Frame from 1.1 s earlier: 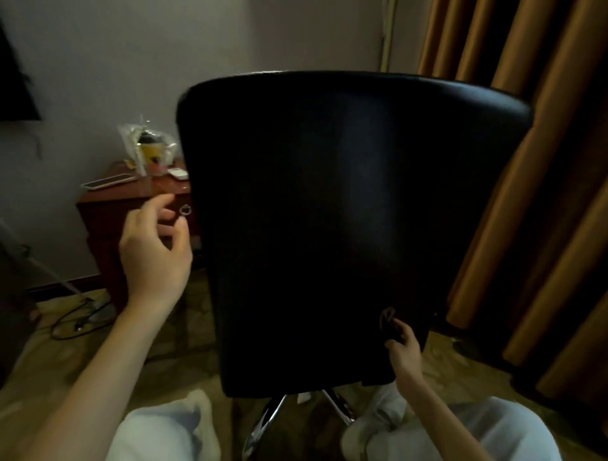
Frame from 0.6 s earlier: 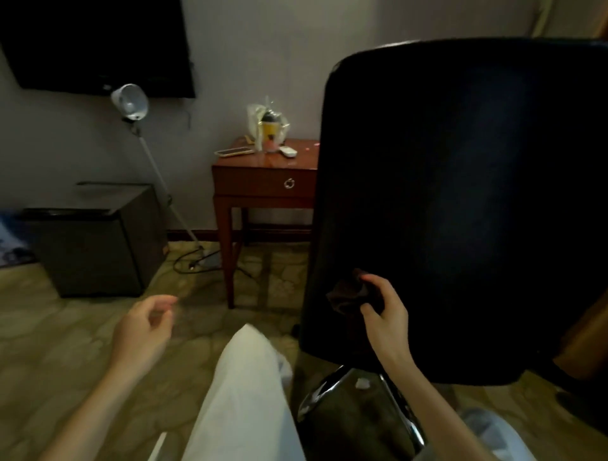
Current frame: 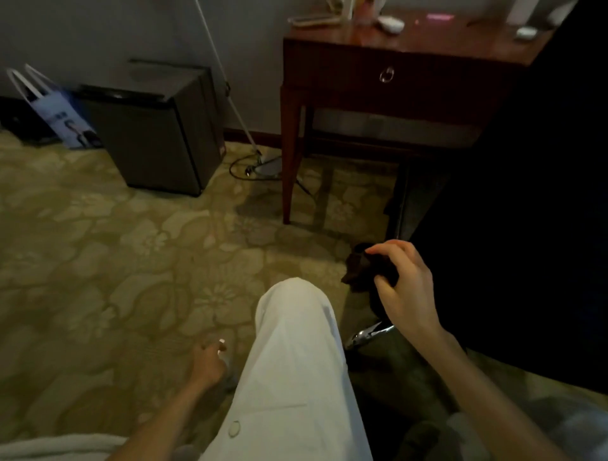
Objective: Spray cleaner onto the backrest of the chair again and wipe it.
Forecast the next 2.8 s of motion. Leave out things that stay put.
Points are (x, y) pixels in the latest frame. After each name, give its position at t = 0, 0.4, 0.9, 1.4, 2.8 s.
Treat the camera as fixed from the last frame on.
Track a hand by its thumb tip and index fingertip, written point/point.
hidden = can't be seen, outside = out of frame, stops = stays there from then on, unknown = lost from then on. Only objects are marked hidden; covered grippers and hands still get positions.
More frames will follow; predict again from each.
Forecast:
dark brown cloth: (366, 270) (346, 261) (328, 105) outside outside
blue spray bottle with white nozzle: (224, 366) (224, 358) (227, 170) outside outside
left hand: (222, 360)/(223, 348) (219, 357)/(221, 350) (220, 164)/(225, 167) outside outside
right hand: (377, 274)/(370, 249) (357, 259)/(345, 237) (338, 101)/(330, 81) outside outside

